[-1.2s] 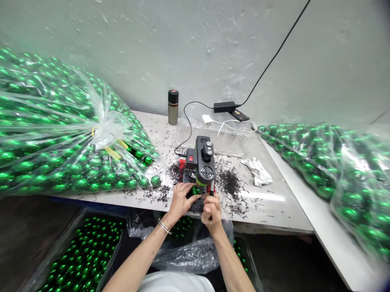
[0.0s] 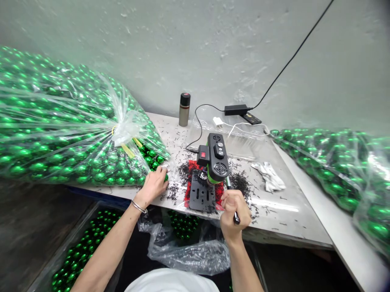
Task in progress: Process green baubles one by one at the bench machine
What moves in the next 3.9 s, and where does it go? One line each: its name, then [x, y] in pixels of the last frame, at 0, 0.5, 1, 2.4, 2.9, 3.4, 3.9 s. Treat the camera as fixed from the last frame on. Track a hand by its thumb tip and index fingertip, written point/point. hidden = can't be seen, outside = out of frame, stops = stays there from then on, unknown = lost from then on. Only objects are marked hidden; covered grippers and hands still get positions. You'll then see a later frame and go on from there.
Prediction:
black machine lever handle: [235, 213] [234, 214] [234, 214] [222, 214] [236, 214] stops
green bauble: [165, 177] [184, 180] [199, 190] [204, 190] [198, 215] hidden hidden
left hand: [166, 179]/[166, 175] [190, 182]/[187, 173] [201, 193]/[203, 184] [208, 194]/[205, 186] [191, 200]/[189, 185] [165, 161]/[167, 160] [186, 180]/[183, 175]
right hand: [229, 197]/[222, 209] [229, 198]/[222, 210] [228, 199]/[221, 210] [220, 207]/[214, 212] [231, 197]/[224, 210] [228, 199]/[222, 211] [227, 199]/[220, 209]

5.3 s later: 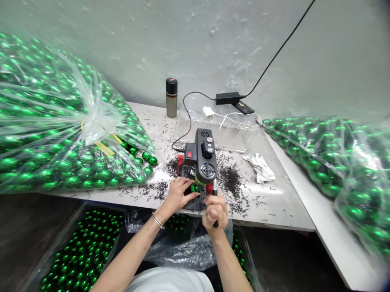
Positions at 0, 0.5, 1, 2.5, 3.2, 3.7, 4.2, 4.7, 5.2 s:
black machine lever handle: [215, 217] [224, 219] [221, 219] [221, 221] [221, 222] [228, 208] stops
green bauble: [195, 188] [193, 189] [175, 225] hidden hidden hidden hidden hidden hidden
green bauble: hidden hidden [150, 161] [174, 188] [191, 182] [191, 182] [198, 231] [176, 249] [173, 263]
left hand: [198, 192]/[196, 184] [196, 194]/[195, 185] [154, 163]/[155, 159] [180, 191]/[178, 179] [172, 191]/[172, 179] [172, 199]/[173, 194] [204, 217]/[204, 217] [182, 228]/[189, 226] [170, 215]/[188, 221]
right hand: [213, 211]/[205, 213] [219, 203]/[212, 213] [217, 202]/[210, 213] [215, 202]/[209, 212] [216, 203]/[208, 212] [219, 197]/[224, 186] [233, 242]/[226, 238] [223, 251]/[215, 248] [179, 258]/[185, 237]

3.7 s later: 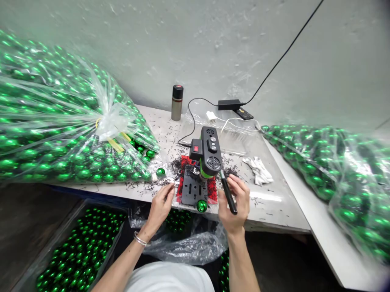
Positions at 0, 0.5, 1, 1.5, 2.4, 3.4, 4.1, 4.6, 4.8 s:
black machine lever handle: [229, 197] [231, 195] [231, 195] [231, 195] [231, 195] [231, 195] [231, 195] [219, 208] [217, 210]
green bauble: [202, 206] [199, 228] [180, 239] [180, 245] [194, 226] [191, 182] [199, 183] stops
left hand: [176, 195]/[177, 191] [204, 216]/[204, 217] [184, 223]/[191, 222] [174, 209]/[191, 215] [194, 232]/[195, 217] [194, 185]/[190, 179] [200, 189]/[199, 182] stops
right hand: [221, 191]/[226, 181] [233, 237]/[225, 234] [222, 245]/[215, 243] [182, 249]/[188, 230] [196, 226]/[193, 219] [191, 226]/[184, 220] [220, 205]/[238, 190] [217, 203]/[209, 206] [214, 204]/[207, 206]

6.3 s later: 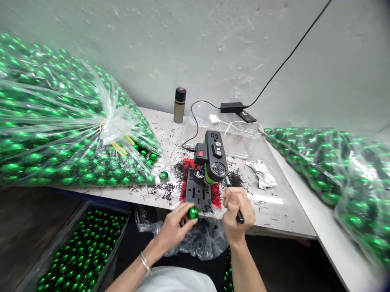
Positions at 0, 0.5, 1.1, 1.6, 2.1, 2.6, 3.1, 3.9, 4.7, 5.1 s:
black machine lever handle: [237, 210] [234, 213] [233, 214] [231, 214] [241, 209] [240, 210] [233, 215] stops
green bauble: [163, 175] [163, 175] [180, 178] [182, 183] [189, 183] [197, 188] [200, 190] [200, 191] hidden hidden
left hand: [193, 220]/[195, 207] [172, 188]/[176, 183] [165, 175]/[171, 167] [183, 187]/[184, 178] [190, 179]/[189, 177] [198, 191]/[198, 183] [201, 193]/[200, 185] [202, 193]/[200, 186] [155, 156]/[153, 156] [160, 156]/[159, 154]
right hand: [231, 195]/[225, 209] [229, 198]/[223, 210] [227, 199]/[221, 211] [224, 201]/[220, 212] [232, 193]/[226, 207] [231, 194]/[225, 207] [226, 201]/[220, 211] stops

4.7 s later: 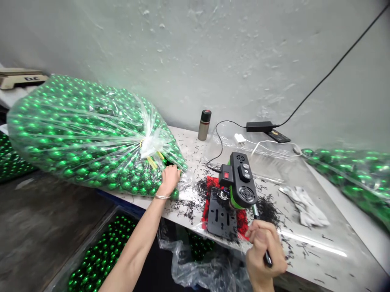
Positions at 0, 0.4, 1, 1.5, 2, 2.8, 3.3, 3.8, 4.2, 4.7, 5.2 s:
black machine lever handle: [264, 250] [263, 252] [262, 251] [255, 251] [245, 246] [263, 249] [261, 249] [261, 251] [260, 252] [254, 251] [245, 245]
green bauble: hidden [183, 171] [219, 209] [223, 213] [224, 215] hidden hidden hidden hidden hidden hidden
green bauble: hidden hidden hidden hidden hidden [188, 178] [190, 181] [215, 205] [221, 212] [224, 213] [224, 214]
left hand: [180, 170]/[178, 171] [185, 172]/[184, 169] [220, 214]/[219, 204] [226, 218]/[224, 208] [227, 218]/[224, 207] [190, 181]/[190, 176] [196, 185]/[194, 177] [217, 209]/[218, 200] [221, 216]/[223, 205] [225, 217]/[224, 207] [226, 217]/[224, 208]
right hand: [257, 231]/[249, 244] [255, 232]/[249, 245] [255, 232]/[248, 244] [251, 239]/[241, 244] [242, 238]/[236, 241] [257, 231]/[247, 242] [255, 232]/[246, 242] [255, 232]/[247, 243] [254, 234]/[245, 243] [251, 239]/[241, 243] [244, 239]/[235, 241]

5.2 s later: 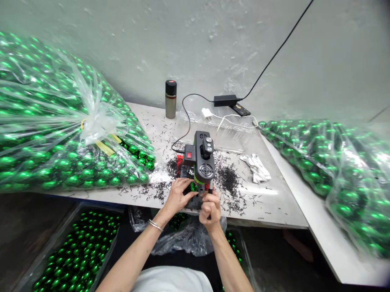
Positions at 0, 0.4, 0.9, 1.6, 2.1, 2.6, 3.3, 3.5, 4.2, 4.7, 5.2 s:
black machine lever handle: [210, 210] [227, 209] [222, 212] [221, 213] [223, 212] [215, 213] [226, 210] [225, 211] [220, 212] [220, 213] [224, 211]
green bauble: [194, 187] [189, 196] hidden hidden hidden hidden hidden hidden hidden hidden hidden
green bauble: hidden hidden hidden [182, 178] [190, 187] [194, 186] [193, 187] [188, 209] hidden hidden hidden
green bauble: hidden hidden hidden hidden hidden [150, 165] [150, 165] [150, 165] [159, 172] [165, 177] [181, 180]
left hand: [196, 189]/[195, 181] [192, 203]/[191, 190] [155, 166]/[156, 161] [187, 182]/[183, 175] [192, 190]/[192, 182] [196, 190]/[194, 183] [194, 192]/[193, 183] [190, 216]/[189, 199] [160, 164]/[154, 170] [168, 179]/[169, 171] [183, 178]/[181, 173]
right hand: [209, 205]/[201, 208] [220, 196]/[213, 208] [218, 198]/[211, 210] [216, 198]/[210, 211] [217, 197]/[211, 210] [212, 205]/[205, 211] [218, 197]/[212, 208] [220, 195]/[213, 208] [217, 199]/[209, 210] [216, 199]/[208, 210] [218, 197]/[211, 208]

